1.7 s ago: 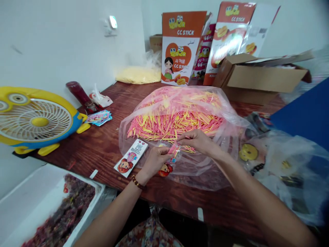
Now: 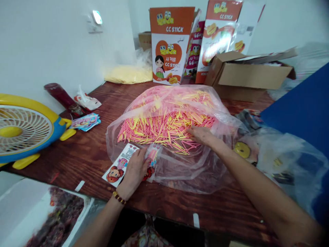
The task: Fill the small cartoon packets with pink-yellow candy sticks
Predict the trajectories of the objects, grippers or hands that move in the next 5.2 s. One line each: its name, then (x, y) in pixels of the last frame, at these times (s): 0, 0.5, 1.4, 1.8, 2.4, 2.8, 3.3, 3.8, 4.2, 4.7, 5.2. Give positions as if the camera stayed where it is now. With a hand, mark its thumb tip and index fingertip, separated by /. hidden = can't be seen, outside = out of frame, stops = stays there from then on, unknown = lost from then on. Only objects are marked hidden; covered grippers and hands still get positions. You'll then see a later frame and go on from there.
small clear cartoon packet: (120, 165) (120, 165) (120, 165) (121, 165) (121, 168) (120, 167) (119, 170) (153, 187) (164, 181) (163, 183) (171, 173)
bunch of pink-yellow candy sticks: hidden hidden hidden hidden (192, 144) (192, 141) (194, 143) (193, 146) (190, 146) (176, 151) (189, 144)
left hand: (148, 158)/(148, 149) (127, 154)/(126, 149) (127, 153)/(123, 150) (123, 152)/(122, 150) (121, 151)/(121, 151) (120, 151)/(121, 149) (116, 150)/(117, 147) (157, 163)/(154, 163) (170, 162)/(165, 166) (169, 164)/(166, 172) (172, 162)/(171, 170)
right hand: (191, 136)/(189, 133) (191, 132)/(189, 133) (182, 132)/(189, 133) (192, 136)/(193, 135) (189, 144)/(187, 145) (189, 142)/(189, 144) (190, 144)/(190, 148) (191, 144)/(189, 143) (185, 146)/(183, 145) (175, 156)/(175, 156) (187, 141)/(185, 139)

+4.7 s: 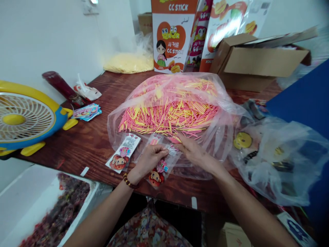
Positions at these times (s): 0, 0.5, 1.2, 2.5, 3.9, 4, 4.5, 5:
small clear cartoon packet: (163, 167) (169, 157) (173, 152) (165, 143) (161, 151) (160, 151) stops
bunch of pink-yellow candy sticks: (176, 139) (190, 132) (179, 139) (167, 138) (164, 140) (163, 140) (161, 139) (159, 142)
left hand: (169, 151)/(166, 159) (173, 150)/(171, 157) (178, 143)/(178, 144) (162, 134)/(164, 131) (168, 143)/(167, 144) (168, 143)/(167, 143) (166, 147)/(164, 142) (164, 147)/(162, 144)
right hand: (175, 144)/(176, 145) (188, 128)/(186, 127) (183, 128)/(176, 130) (199, 114)/(196, 121) (166, 141)/(169, 141) (166, 142)/(169, 142) (163, 143)/(164, 141) (176, 137)/(177, 141)

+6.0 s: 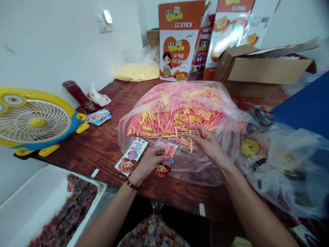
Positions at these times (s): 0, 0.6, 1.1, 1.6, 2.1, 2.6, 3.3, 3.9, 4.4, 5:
small clear cartoon packet: (167, 161) (168, 162) (169, 161) (167, 162) (155, 158) (158, 156) (155, 156) stops
bunch of pink-yellow candy sticks: (170, 152) (171, 155) (172, 153) (171, 155) (158, 149) stops
single yellow candy stick: (191, 142) (182, 137) (177, 143) hidden hidden hidden hidden hidden hidden hidden
left hand: (173, 158)/(168, 157) (174, 160)/(169, 161) (175, 159)/(174, 158) (175, 160)/(171, 160) (157, 151)/(156, 145) (152, 151)/(153, 144) (139, 149)/(139, 146) (136, 147)/(129, 140) (132, 144)/(131, 146) (133, 141)/(129, 140)
right hand: (190, 135)/(188, 131) (186, 129)/(189, 127) (178, 136)/(182, 135) unknown

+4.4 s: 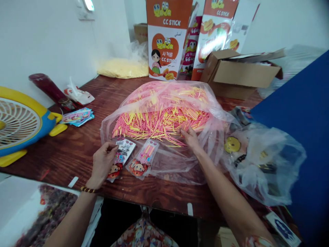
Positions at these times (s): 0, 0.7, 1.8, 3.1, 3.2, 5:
small clear cartoon packet: (118, 160) (115, 160) (156, 175) (157, 180) (156, 179) (160, 177)
bunch of pink-yellow candy sticks: hidden (182, 134) (184, 132) (172, 149) (172, 148) (181, 148)
left hand: (118, 147)/(117, 149) (118, 144)/(115, 143) (162, 159)/(158, 161) (166, 163)/(162, 168) (164, 163)/(161, 169) (166, 161)/(167, 164)
right hand: (180, 130)/(180, 130) (179, 135)/(177, 134) (180, 132)/(181, 135) (170, 153)/(173, 158) (170, 152)/(174, 157) (180, 144)/(173, 145)

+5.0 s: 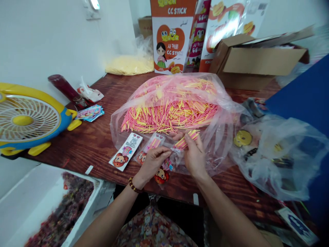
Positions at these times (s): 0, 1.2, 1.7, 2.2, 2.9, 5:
small clear cartoon packet: (166, 167) (148, 152) (151, 154) stops
small clear cartoon packet: (126, 151) (126, 151) (126, 151) (126, 151) (130, 144) (130, 153)
bunch of pink-yellow candy sticks: (187, 140) (151, 143) (153, 146) stops
left hand: (172, 152)/(172, 155) (153, 136)/(158, 135) (145, 144)/(147, 137) (131, 144)/(128, 139) (132, 142)/(130, 137) (132, 139)/(128, 140)
right hand: (185, 135)/(178, 136) (167, 135)/(168, 138) (163, 141)/(163, 143) (186, 126)/(185, 127) (173, 121)/(174, 121) (184, 125)/(186, 126)

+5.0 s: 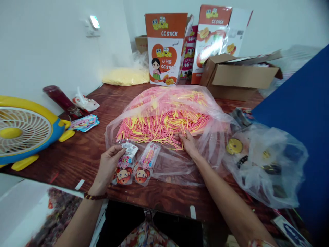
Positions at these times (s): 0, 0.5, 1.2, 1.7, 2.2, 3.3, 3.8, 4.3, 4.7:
small clear cartoon packet: (124, 165) (124, 166) (126, 166) (125, 166) (125, 167) (128, 173) (145, 181) (146, 178) (148, 173)
bunch of pink-yellow candy sticks: hidden hidden hidden hidden (182, 131) (182, 142) (163, 150) (175, 141) (169, 143)
left hand: (127, 150)/(122, 151) (127, 151)/(123, 151) (128, 151)/(124, 151) (127, 152)/(123, 152) (127, 152)/(123, 153) (133, 155)/(129, 155) (158, 163)/(155, 166) (156, 167)/(157, 170) (156, 164)/(155, 168)
right hand: (178, 134)/(180, 135) (178, 136)/(180, 137) (183, 135)/(181, 135) (179, 139)/(175, 139) (180, 133)/(180, 135) (179, 143)/(179, 142) (161, 152)/(163, 155) (171, 140)/(169, 139) (168, 141)/(167, 140)

